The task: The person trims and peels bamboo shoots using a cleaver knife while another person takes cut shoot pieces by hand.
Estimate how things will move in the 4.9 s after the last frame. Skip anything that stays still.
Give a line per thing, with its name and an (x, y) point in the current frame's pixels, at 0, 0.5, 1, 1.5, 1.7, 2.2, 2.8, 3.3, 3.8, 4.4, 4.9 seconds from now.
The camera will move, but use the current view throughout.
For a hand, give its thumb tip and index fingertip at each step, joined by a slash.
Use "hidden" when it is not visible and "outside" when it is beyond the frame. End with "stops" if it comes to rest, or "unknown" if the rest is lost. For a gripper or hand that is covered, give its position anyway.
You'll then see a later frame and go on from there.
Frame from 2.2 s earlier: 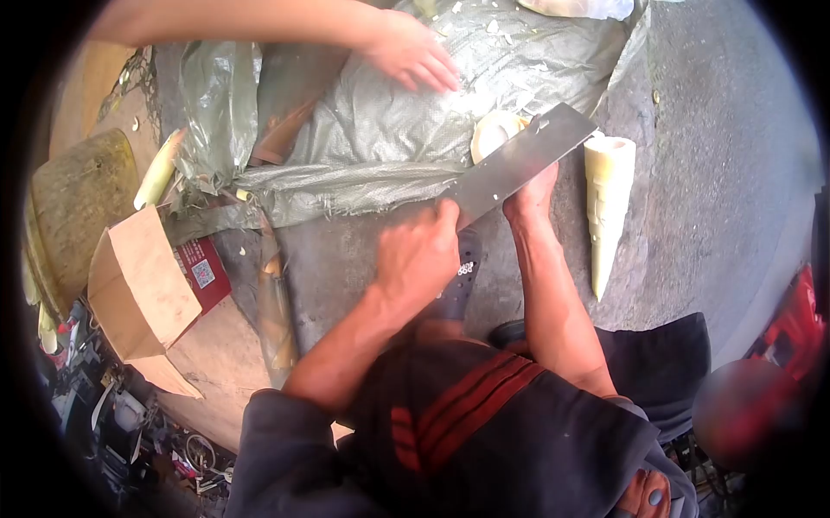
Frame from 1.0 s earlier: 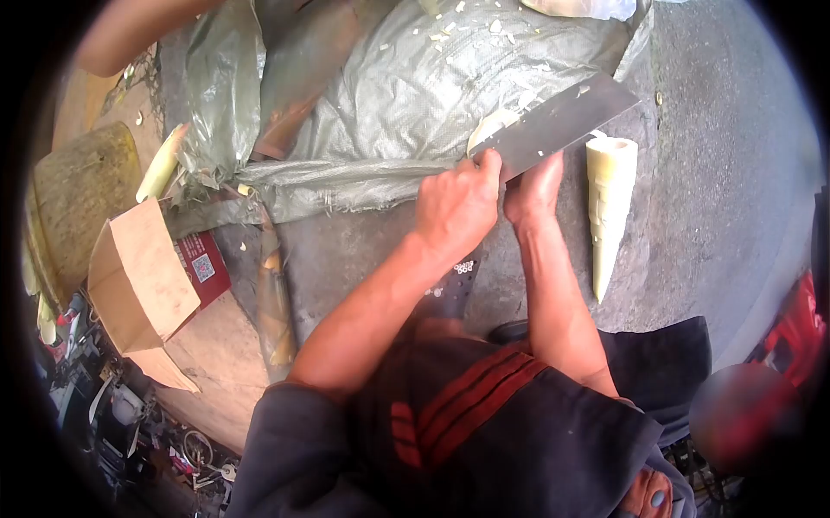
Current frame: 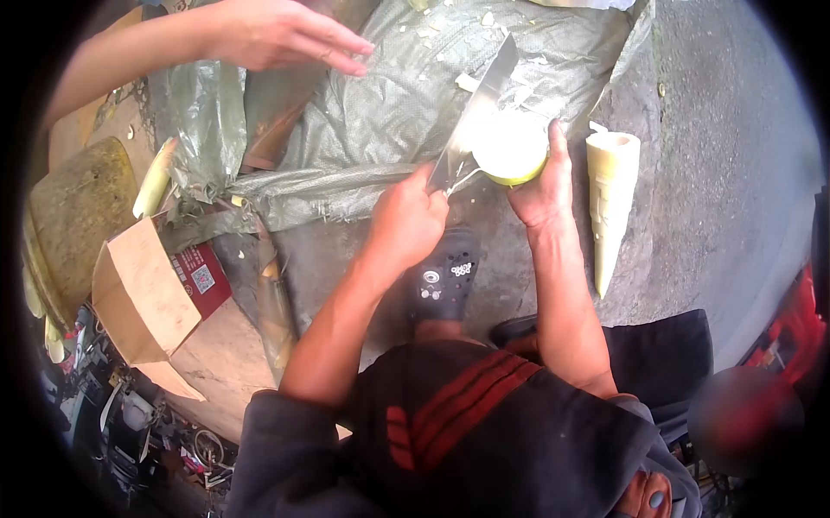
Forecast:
steel cleaver knife: (475, 114) (501, 193) (513, 169) (538, 123) (545, 117) (528, 116) (497, 152) (403, 213) (357, 238) (478, 139) (446, 69)
short round bamboo shoot stub: (511, 148) (515, 142) (508, 138) (515, 153) (515, 152) (513, 144) (603, 155) (147, 362) hidden hidden hidden
long peeled conical bamboo shoot: (611, 202) (611, 202) (611, 202) (611, 202) (611, 202) (611, 202) (611, 202) (611, 202) (611, 202) (611, 202) (609, 184)
left hand: (438, 192)/(438, 166) (413, 256)/(413, 243) (436, 231)/(435, 218) (466, 178)/(468, 165) (472, 167)/(474, 156) (458, 165)/(459, 152) (456, 209)/(451, 200) (391, 270)/(397, 250) (368, 299)/(369, 282) (436, 219)/(433, 205) (411, 138)/(412, 131)
right hand: (559, 123)/(513, 115) (561, 127)/(528, 119) (559, 129)/(530, 122) (553, 119)/(527, 109) (553, 117)/(527, 107) (548, 108)/(526, 104) (654, 137)/(609, 112) (185, 362)/(208, 318) unknown

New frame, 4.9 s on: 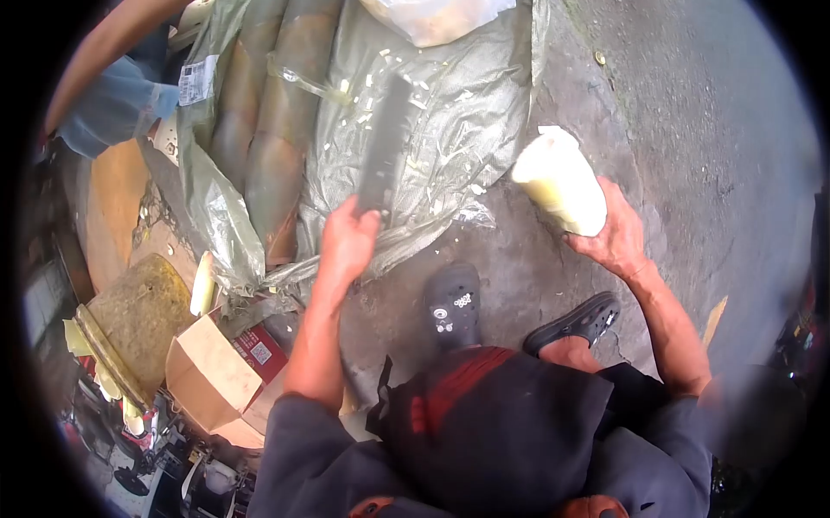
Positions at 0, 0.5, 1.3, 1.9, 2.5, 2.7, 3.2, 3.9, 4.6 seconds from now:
steel cleaver knife: (384, 146) (407, 219) (429, 215) (448, 176) (453, 146) (449, 154) (429, 175) (433, 209) (440, 156)
long peeled conical bamboo shoot: (563, 184) (491, 169) (483, 178) (481, 182) (473, 193) (474, 189) (461, 204) (480, 188) (470, 192)
left hand: (376, 214)/(378, 205) (390, 264)/(387, 258) (381, 287)/(377, 272) (397, 245)/(396, 240) (412, 215)/(410, 209) (410, 219)/(407, 211) (398, 244)/(393, 238) (387, 278)/(383, 272) (408, 224)/(404, 221)
right hand: (572, 236)/(590, 179) (508, 210)/(520, 150) (482, 210)/(493, 146) (480, 207)/(489, 148) (473, 220)/(486, 160) (476, 219)/(490, 156) (458, 234)/(472, 184) (479, 209)/(482, 149) (476, 221)/(482, 159)

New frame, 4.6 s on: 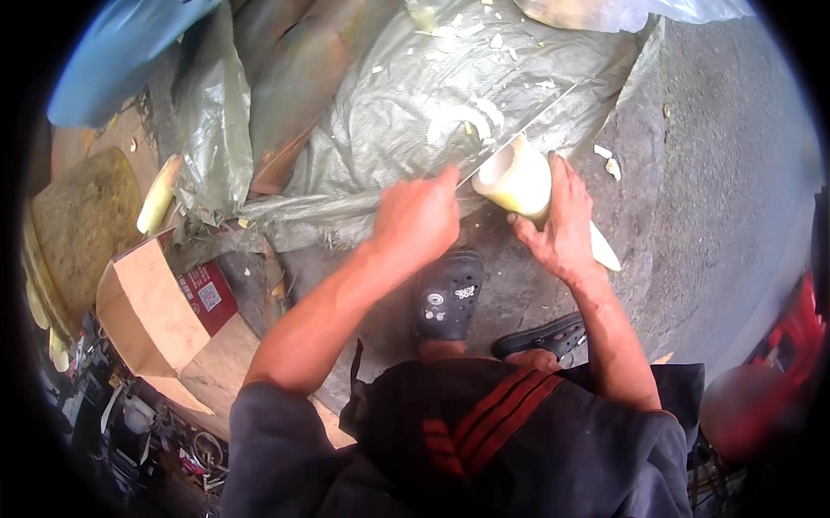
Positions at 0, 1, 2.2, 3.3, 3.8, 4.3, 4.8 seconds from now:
steel cleaver knife: (516, 135) (522, 140) (533, 146) (461, 160) (492, 207) (524, 155) (517, 141)
long peeled conical bamboo shoot: (524, 184) (516, 196) (527, 187) (527, 181) (524, 204) (514, 206) (514, 199)
left hand: (450, 194)/(446, 188) (459, 201)/(458, 192) (451, 210)/(449, 201) (423, 208)/(422, 198) (403, 264)/(402, 256) (449, 212)/(448, 203) (449, 193)/(448, 182)
right hand: (517, 216)/(555, 156) (517, 229)/(540, 166) (523, 212)/(551, 154) (527, 219)/(563, 163) (508, 227)/(543, 172) (501, 234)/(540, 180) (508, 234)/(542, 172)

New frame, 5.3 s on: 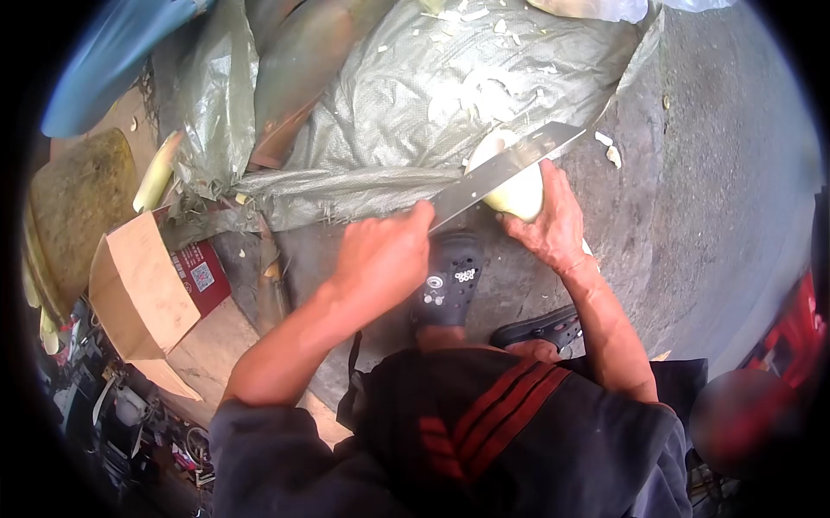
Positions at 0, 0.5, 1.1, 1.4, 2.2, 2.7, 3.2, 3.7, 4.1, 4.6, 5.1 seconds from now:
steel cleaver knife: (501, 174) (521, 128) (481, 143) (499, 181) (521, 155) (531, 131) (528, 142) (506, 184) (517, 168) (529, 134) (508, 128)
long peeled conical bamboo shoot: (517, 189) (515, 186) (531, 166) (535, 176) (527, 186) (523, 183) (528, 185) (524, 196) (522, 198) (516, 193) (516, 193)
left hand: (417, 234)/(417, 223) (453, 177)/(451, 170) (426, 188)/(424, 180) (413, 240)/(413, 232) (438, 213)/(437, 202) (463, 183)/(458, 177) (447, 204)/(445, 190) (412, 246)/(415, 233) (437, 223)/(434, 214) (460, 186)/(457, 178) (457, 173)/(456, 162)
right hand: (508, 216)/(539, 156) (506, 217)/(537, 160) (526, 196)/(565, 139) (517, 201)/(552, 146) (515, 209)/(548, 156) (515, 212)/(547, 158) (517, 218)/(553, 160) (513, 217)/(541, 164) (510, 218)/(541, 165) (509, 219)/(540, 168) (521, 228)/(538, 162)

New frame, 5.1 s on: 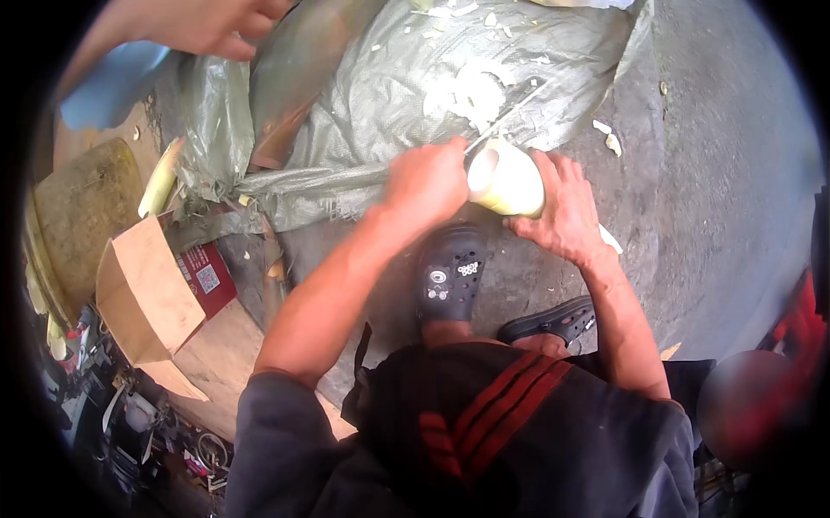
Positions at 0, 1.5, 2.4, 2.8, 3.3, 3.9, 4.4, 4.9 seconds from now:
steel cleaver knife: (503, 119) (543, 117) (509, 173) (519, 167) (550, 125) (524, 104) (473, 155) (489, 186)
long peeled conical bamboo shoot: (515, 184) (531, 173) (524, 187) (533, 170) (534, 172) (531, 171) (543, 157) (526, 172)
left hand: (455, 165)/(454, 155) (475, 174)/(473, 167) (425, 229)/(425, 222) (427, 222)/(429, 211) (468, 176)/(470, 168) (475, 137)/(475, 132) (429, 205)/(425, 196) (398, 238)/(401, 227)
right hand: (522, 219)/(535, 151) (518, 191)/(551, 142) (518, 214)/(542, 155) (520, 189)/(557, 145) (520, 190)/(558, 149) (514, 197)/(559, 150) (530, 188)/(569, 140) (511, 202)/(541, 152)

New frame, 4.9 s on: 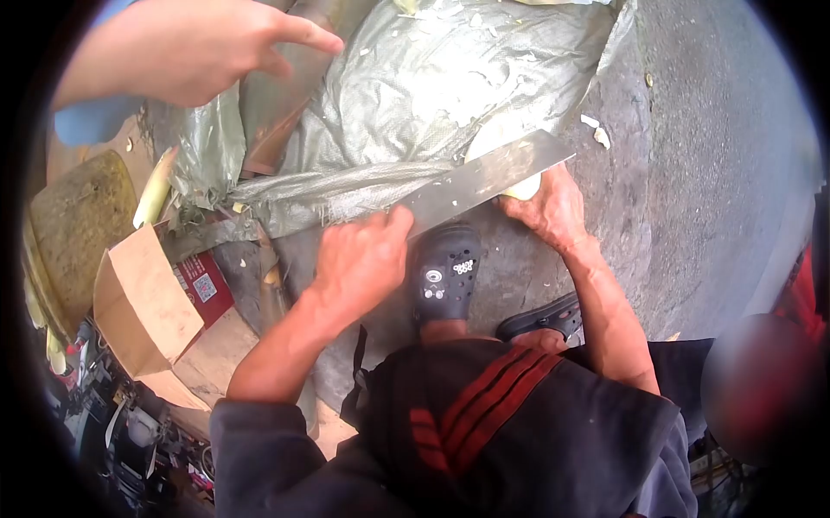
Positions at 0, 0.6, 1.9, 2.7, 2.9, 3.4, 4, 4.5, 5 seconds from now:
steel cleaver knife: (480, 183) (509, 159) (468, 125) (477, 174) (499, 162) (520, 116) (507, 100) (446, 169) (489, 172)
long peeled conical bamboo shoot: (516, 168) (512, 180) (528, 148) (520, 170) (520, 172) (516, 169) (516, 172) (520, 164) (519, 172)
left hand: (392, 238)/(395, 227) (425, 214)/(425, 206) (419, 188)/(414, 176) (394, 233)/(394, 224) (417, 227)/(415, 218) (455, 172)/(451, 166) (460, 142)/(461, 134) (414, 214)/(410, 206) (402, 239)/(403, 228)
right hand: (503, 198)/(530, 148) (499, 202)/(530, 149) (528, 181)/(557, 125) (513, 193)/(542, 138) (514, 194)/(540, 138) (512, 191)/(539, 138) (511, 203)/(542, 143) (517, 190)/(546, 138) (508, 190)/(537, 138)

